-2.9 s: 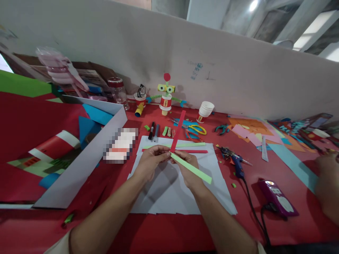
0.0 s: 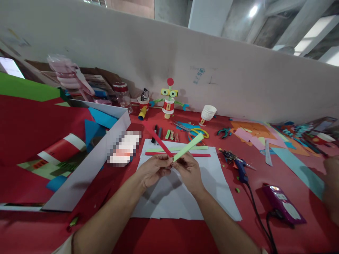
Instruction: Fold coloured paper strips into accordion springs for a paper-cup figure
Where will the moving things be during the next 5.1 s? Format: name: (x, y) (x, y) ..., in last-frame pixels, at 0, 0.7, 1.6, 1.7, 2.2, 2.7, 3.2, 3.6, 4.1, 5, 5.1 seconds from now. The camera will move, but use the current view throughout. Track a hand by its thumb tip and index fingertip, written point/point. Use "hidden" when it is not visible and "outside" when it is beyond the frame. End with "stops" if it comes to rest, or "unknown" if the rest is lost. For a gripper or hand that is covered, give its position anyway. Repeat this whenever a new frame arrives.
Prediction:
left hand: (176, 160)/(172, 162) (177, 156)/(172, 155) (176, 156)/(172, 151) (175, 156)/(170, 149) (174, 156)/(173, 153) (176, 157)/(172, 154) (175, 155)/(173, 150) (174, 156)/(174, 156) (177, 156)/(177, 158) (178, 156)/(175, 156) (178, 157)/(174, 155)
right hand: (172, 162)/(173, 163) (175, 158)/(170, 161) (177, 155)/(175, 155) (176, 155)/(175, 155) (178, 154)/(177, 154) (176, 157)/(175, 155) (177, 154)/(175, 155) (178, 155)/(177, 158) (181, 152)/(179, 158) (177, 156)/(178, 157) (176, 157)/(177, 157)

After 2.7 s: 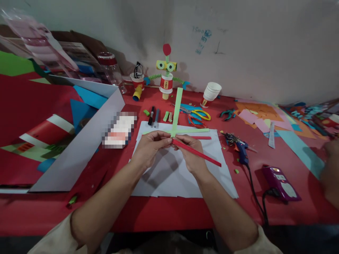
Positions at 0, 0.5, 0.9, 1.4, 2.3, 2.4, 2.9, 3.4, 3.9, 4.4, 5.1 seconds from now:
right hand: (174, 140)/(173, 137) (175, 137)/(173, 138) (175, 138)/(175, 141) (179, 135)/(178, 141) (175, 139)/(176, 140) (174, 139)/(175, 140) (175, 138)/(174, 140) (179, 135)/(178, 137) (174, 139)/(173, 139) stops

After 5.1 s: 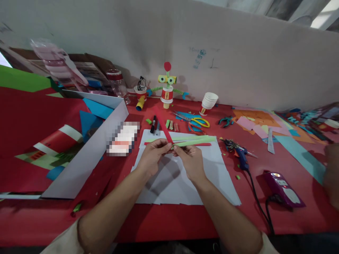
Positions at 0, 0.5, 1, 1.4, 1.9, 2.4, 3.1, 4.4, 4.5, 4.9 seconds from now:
left hand: (174, 144)/(172, 144) (169, 141)/(167, 143) (172, 145)/(168, 146) (174, 145)/(171, 148) (179, 149)/(179, 147) (175, 147)/(176, 148) (175, 148)/(175, 144) (172, 146)/(172, 143) (174, 146)/(173, 143) (173, 144)/(170, 141)
right hand: (175, 147)/(173, 148) (174, 147)/(177, 141) (170, 149)/(171, 144) (174, 147)/(172, 151) (175, 148)/(177, 152) (175, 146)/(176, 150) (174, 146)/(175, 149) (173, 150)/(173, 146) (173, 151)/(174, 148) (170, 151)/(172, 146)

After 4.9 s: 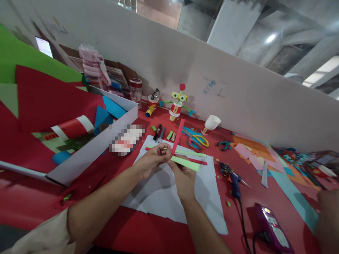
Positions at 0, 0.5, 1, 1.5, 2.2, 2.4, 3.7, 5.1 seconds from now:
right hand: (169, 161)/(171, 156) (170, 161)/(170, 163) (171, 160)/(171, 157) (174, 158)/(173, 158) (175, 156)/(173, 156) stops

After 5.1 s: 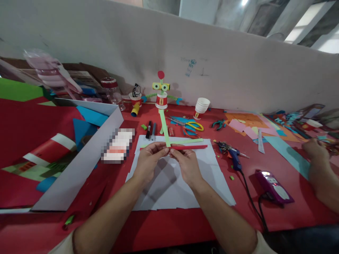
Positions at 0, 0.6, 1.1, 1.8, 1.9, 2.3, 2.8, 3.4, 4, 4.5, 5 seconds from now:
red and green paper strips joined into a spring: (169, 145) (167, 151) (169, 151) (158, 143) (160, 145) (168, 147) (170, 147) (165, 153) (166, 156) (172, 145) (168, 148)
left hand: (169, 149)/(167, 144) (170, 153)/(168, 152) (172, 152)/(170, 153) (163, 147)/(158, 147) (164, 146)/(158, 148) (169, 150)/(166, 150) (170, 150)/(168, 149) (161, 150)/(160, 148) (159, 144)/(154, 145) (172, 150)/(174, 150) (171, 149)/(169, 152)
right hand: (172, 149)/(170, 148) (169, 153)/(169, 152) (170, 149)/(170, 152) (185, 141)/(179, 137) (188, 142)/(179, 137) (169, 151)/(167, 148) (171, 150)/(171, 147) (166, 154)/(166, 154) (166, 157)/(166, 155) (174, 147)/(175, 146) (173, 148)/(172, 151)

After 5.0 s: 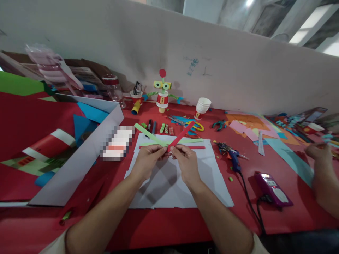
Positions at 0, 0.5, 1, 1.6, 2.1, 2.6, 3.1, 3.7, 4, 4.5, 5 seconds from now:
left hand: (170, 148)/(169, 151) (171, 150)/(169, 153) (168, 148)/(167, 151) (169, 151)/(167, 150) (168, 147)/(167, 146) (170, 150)/(170, 149) (168, 149)/(163, 150) (167, 148)/(165, 148) (169, 148)/(168, 143) stops
right hand: (172, 147)/(171, 150) (173, 147)/(172, 151) (170, 148)/(169, 147) (170, 150)/(170, 148) (168, 152)/(168, 144) (170, 150)/(169, 149) (165, 154)/(166, 148) (169, 150)/(169, 146) (171, 149)/(169, 145) (169, 149)/(168, 146) (172, 150)/(171, 150)

